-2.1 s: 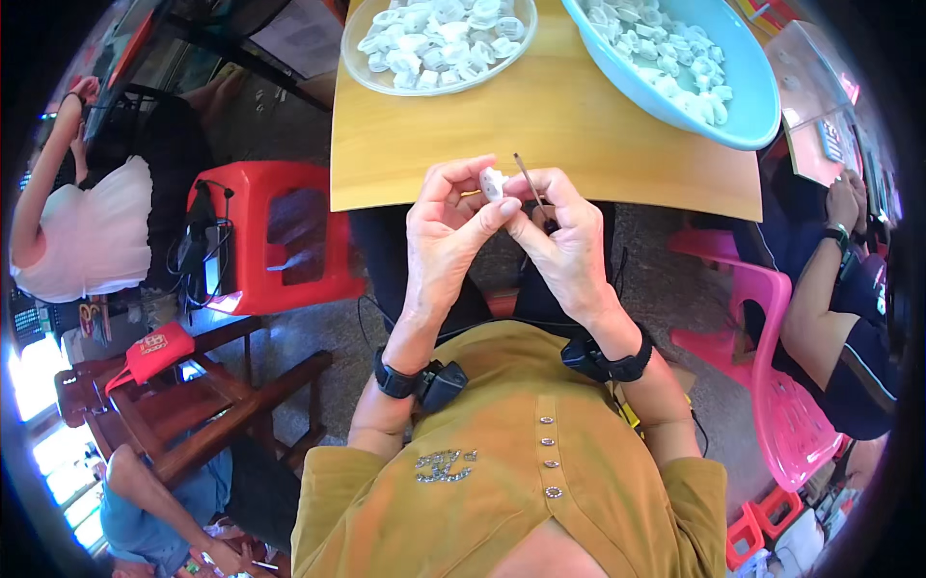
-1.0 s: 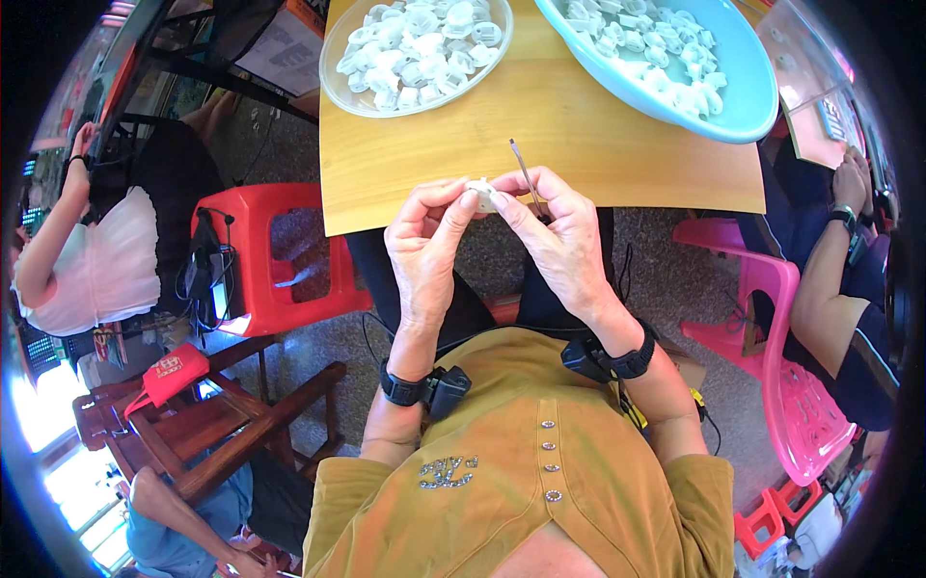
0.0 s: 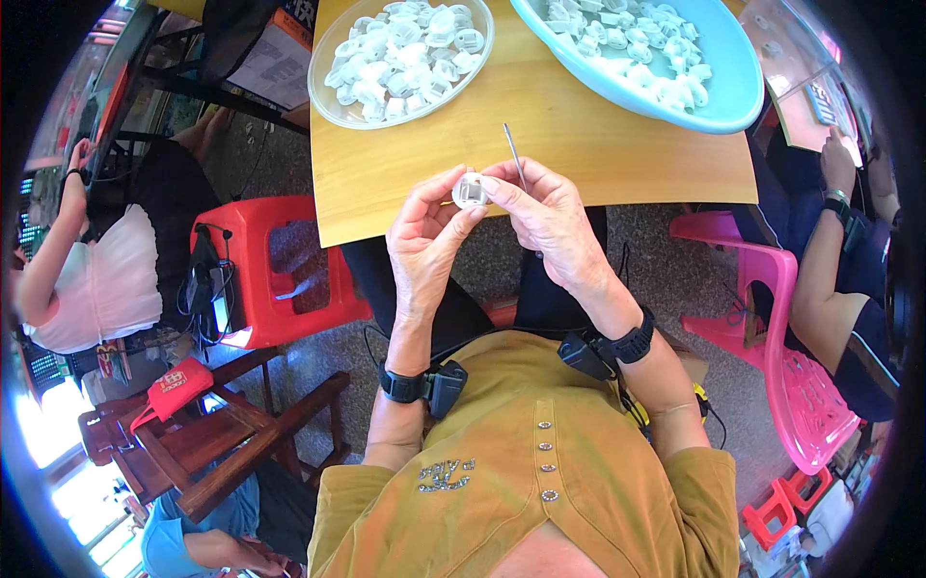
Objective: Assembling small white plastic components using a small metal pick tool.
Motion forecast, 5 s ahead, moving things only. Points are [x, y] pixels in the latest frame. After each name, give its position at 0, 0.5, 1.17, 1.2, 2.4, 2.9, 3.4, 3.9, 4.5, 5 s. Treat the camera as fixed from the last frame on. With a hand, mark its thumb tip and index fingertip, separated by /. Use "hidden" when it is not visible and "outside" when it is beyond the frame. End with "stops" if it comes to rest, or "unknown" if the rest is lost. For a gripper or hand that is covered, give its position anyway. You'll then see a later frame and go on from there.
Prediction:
thin metal pick tool: [518, 165] [522, 160] [484, 153] [482, 156] hidden hidden hidden [476, 148] [477, 151] hidden
small round white plastic component: [469, 191] [478, 186] [458, 149] stops
left hand: [479, 212]/[460, 171] [486, 208]/[470, 167] [465, 166]/[450, 135] [465, 165]/[450, 135] [464, 170]/[454, 138] [469, 171]/[461, 141] stops
right hand: [492, 182]/[487, 184] [488, 180]/[491, 182] [503, 166]/[494, 154] [501, 169]/[491, 156] [510, 163]/[498, 157] [503, 173]/[504, 174] [508, 176]/[508, 169] [509, 165]/[498, 154] [504, 166]/[491, 156] [504, 182]/[495, 166]

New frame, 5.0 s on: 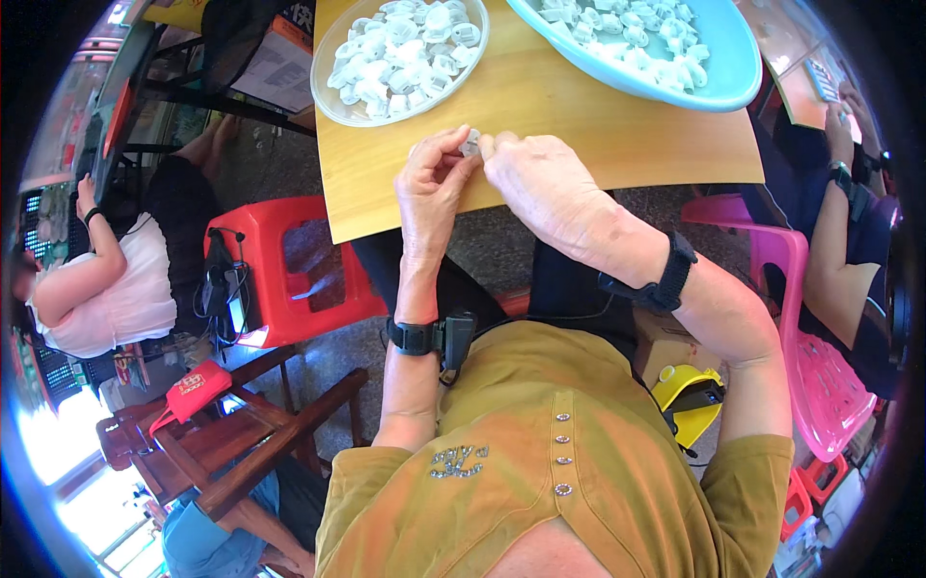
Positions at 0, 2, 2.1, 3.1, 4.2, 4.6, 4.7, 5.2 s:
right hand: [510, 173]/[500, 157] [504, 161]/[501, 157] [504, 159]/[502, 155] [509, 178]/[513, 178] [506, 176]/[509, 175] [513, 172]/[508, 160] [514, 170]/[509, 158] [513, 175]/[512, 167]

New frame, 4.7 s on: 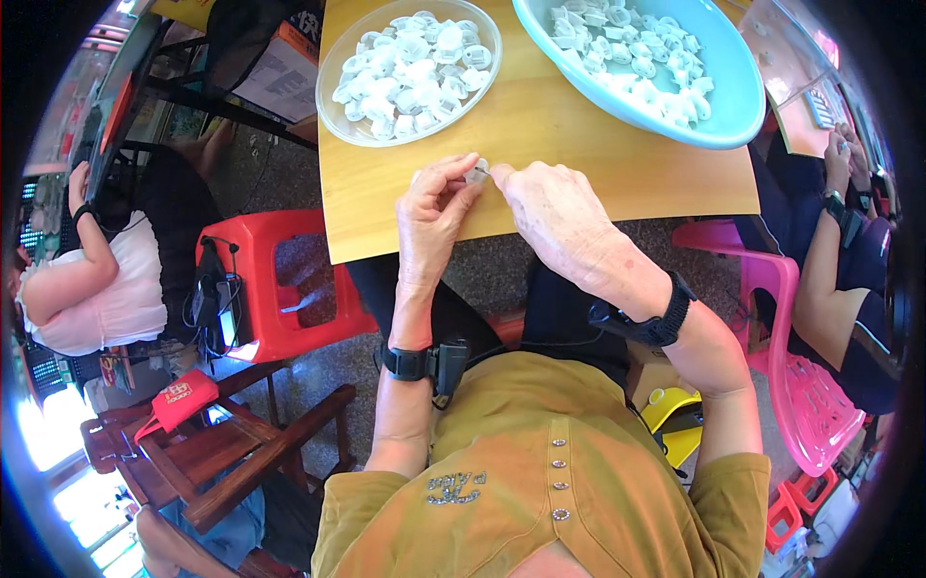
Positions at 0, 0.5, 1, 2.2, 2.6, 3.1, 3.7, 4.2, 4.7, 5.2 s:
right hand: [517, 197]/[511, 184] [515, 202]/[514, 194] [522, 186]/[526, 179] [519, 192]/[501, 172] [520, 196]/[500, 174] [525, 201]/[497, 172] [525, 198]/[500, 171] [517, 204]/[500, 175] [522, 198]/[515, 180] [525, 196]/[503, 163]

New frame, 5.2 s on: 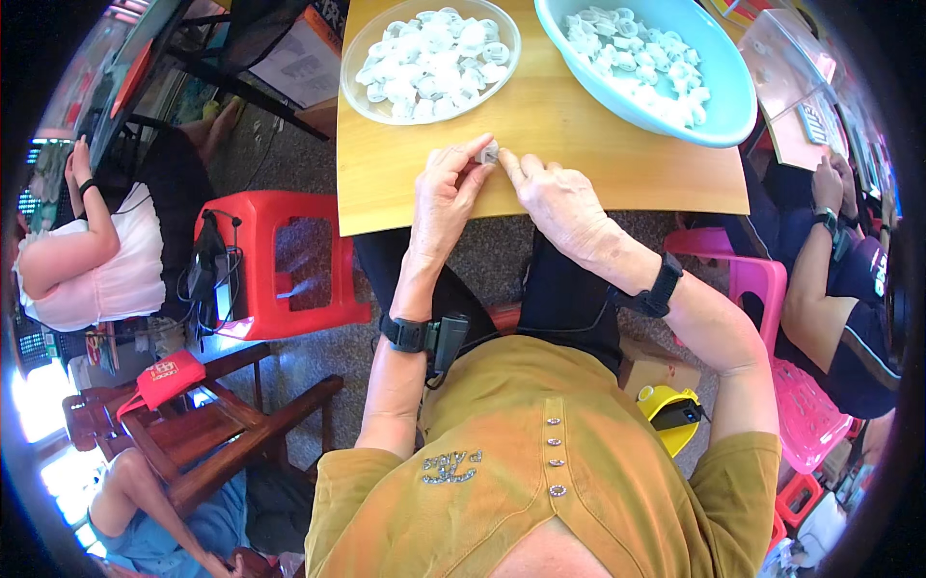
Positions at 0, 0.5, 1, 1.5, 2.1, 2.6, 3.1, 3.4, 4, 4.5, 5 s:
thin metal pick tool: [491, 156] [491, 155] [492, 156] [497, 158] [495, 155] [512, 152] [531, 149] [532, 149] [529, 154] [658, 90] [655, 70]
small round white plastic component: [488, 152] [483, 152] [484, 154] [483, 153] [484, 151] [485, 152] [441, 138] [428, 119] hidden hidden hidden
left hand: [488, 169]/[488, 137] [485, 170]/[483, 138] [485, 171]/[484, 138] [486, 171]/[483, 138] [485, 170]/[484, 135] [485, 167]/[484, 137] [453, 151]/[423, 116] [440, 133]/[412, 103] [413, 58]/[391, 28] [529, 192]/[540, 169] outside/[656, 565]
right hand: [530, 186]/[512, 154] [532, 185]/[511, 154] [532, 185]/[509, 149] [535, 188]/[513, 154] [534, 188]/[510, 153] [530, 182]/[515, 158] [554, 173]/[538, 150] [554, 172]/[539, 150] [551, 184]/[538, 153] [656, 105]/[655, 88] [656, 95]/[652, 72]

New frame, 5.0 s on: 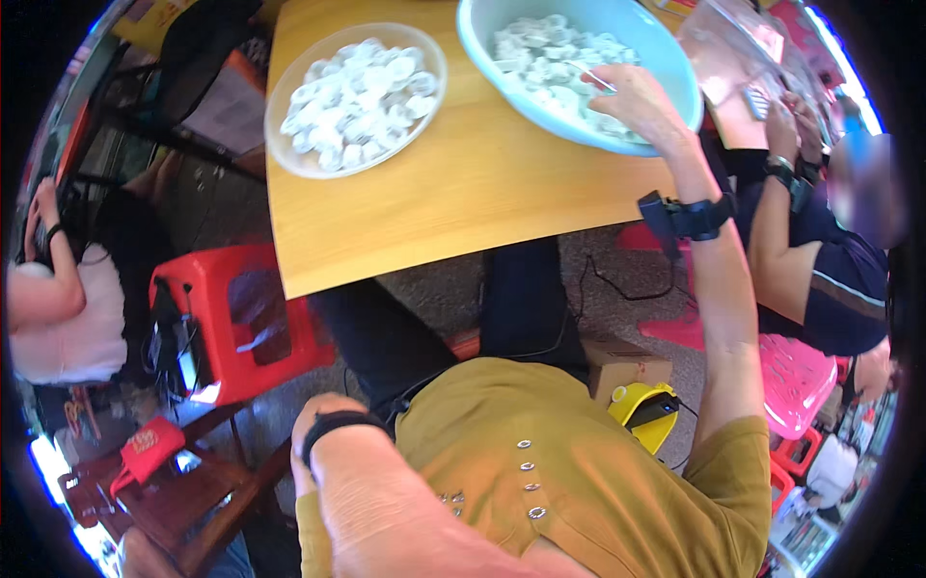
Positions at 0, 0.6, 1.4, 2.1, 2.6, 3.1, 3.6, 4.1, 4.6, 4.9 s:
thin metal pick tool: [593, 77] [576, 102] [466, 209] [452, 205] [449, 199] [436, 210] [449, 194] [451, 188] [451, 185] [448, 175]
small round white plastic component: hidden [528, 125] [442, 247] [410, 223] [411, 231] [404, 239] [410, 226] [418, 221] [423, 217] [414, 207]
left hand: outside outside [441, 248]/[446, 218] [406, 225]/[399, 207] [402, 237]/[395, 213] [395, 243]/[390, 223] [401, 233]/[391, 209] [422, 243]/[404, 208] [427, 237]/[413, 205] [413, 223]/[404, 190]
right hand: [595, 103]/[590, 79] [548, 147]/[525, 97] [463, 251]/[428, 200] [431, 236]/[431, 217] [428, 227]/[424, 219] [425, 238]/[423, 230] [429, 220]/[424, 217] [425, 214]/[424, 214] [425, 214]/[433, 211] [441, 194]/[430, 209]

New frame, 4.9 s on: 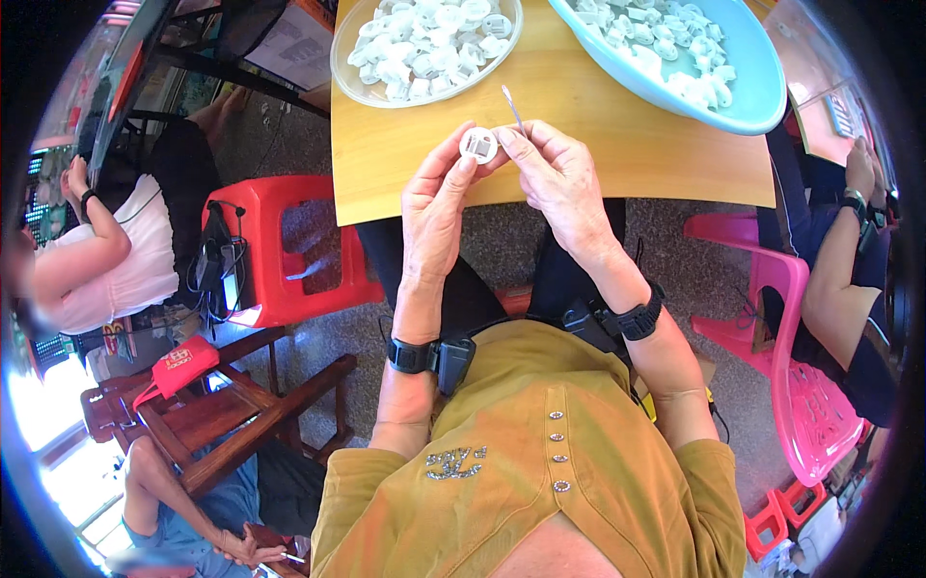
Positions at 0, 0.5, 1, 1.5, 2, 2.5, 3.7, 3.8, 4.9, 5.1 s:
thin metal pick tool: [517, 117] [498, 133] [488, 137] [486, 139] [483, 137] hidden [483, 136] [484, 137] [487, 140] [490, 142]
small round white plastic component: [479, 146] [465, 129] [465, 133] [469, 135] [475, 137] [472, 134] [474, 134] stops
left hand: [476, 162]/[469, 128] [474, 143]/[458, 113] [470, 149]/[454, 117] [475, 152]/[459, 122] [476, 155]/[467, 123] [475, 155]/[467, 123] [476, 152]/[470, 122] stops
right hand: [508, 135]/[494, 150] [511, 145]/[507, 133] [501, 152]/[501, 152] [502, 154]/[505, 156] [516, 169]/[512, 158] [512, 173]/[500, 139] [522, 169]/[504, 139] [522, 170]/[506, 142] [523, 168]/[510, 152] [524, 169]/[511, 151]

